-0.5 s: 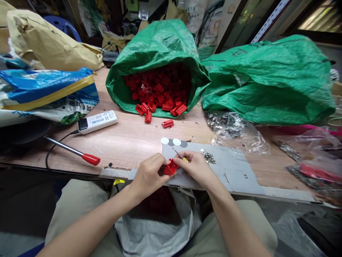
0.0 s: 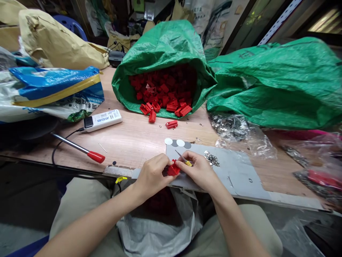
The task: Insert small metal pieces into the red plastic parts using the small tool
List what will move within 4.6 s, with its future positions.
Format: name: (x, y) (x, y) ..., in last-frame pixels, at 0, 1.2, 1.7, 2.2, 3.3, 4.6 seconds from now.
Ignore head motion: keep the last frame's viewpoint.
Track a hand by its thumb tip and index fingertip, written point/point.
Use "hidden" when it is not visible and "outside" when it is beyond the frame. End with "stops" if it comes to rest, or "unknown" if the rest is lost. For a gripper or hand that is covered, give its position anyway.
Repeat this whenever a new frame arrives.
small yellow-handled tool: (185, 160) (191, 169) (190, 169) (197, 162) (192, 161) (191, 169)
left hand: (176, 170)/(172, 168) (176, 170)/(178, 162) stops
right hand: (176, 162)/(179, 164) (187, 169)/(179, 168) (187, 171)/(179, 168) (184, 164)/(184, 168) (184, 161)/(180, 160) (187, 170)/(179, 169)

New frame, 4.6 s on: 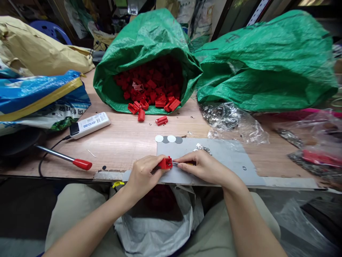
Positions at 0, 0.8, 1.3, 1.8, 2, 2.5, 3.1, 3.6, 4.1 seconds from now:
red plastic part: (166, 163) (166, 164) (167, 165) (167, 166) (167, 166) (167, 167) (150, 153) (149, 159) (148, 160)
small yellow-handled tool: (182, 164) (183, 163) (182, 163) (181, 162) (180, 162) (181, 163) (166, 162) (159, 165) (156, 166)
left hand: (166, 166)/(169, 160) (167, 167)/(169, 159) (165, 166)/(171, 160) (165, 167)/(171, 160) (165, 168)/(172, 160) (166, 168)/(172, 161) (148, 150)/(150, 156) (147, 147)/(149, 161) (149, 145)/(146, 164)
right hand: (178, 166)/(170, 166) (177, 163)/(169, 163) (177, 163)/(171, 166) (177, 162)/(173, 168) (175, 163)/(173, 169) (175, 162)/(174, 169) (162, 162)/(155, 145) (159, 168)/(148, 152) (160, 168)/(145, 157)

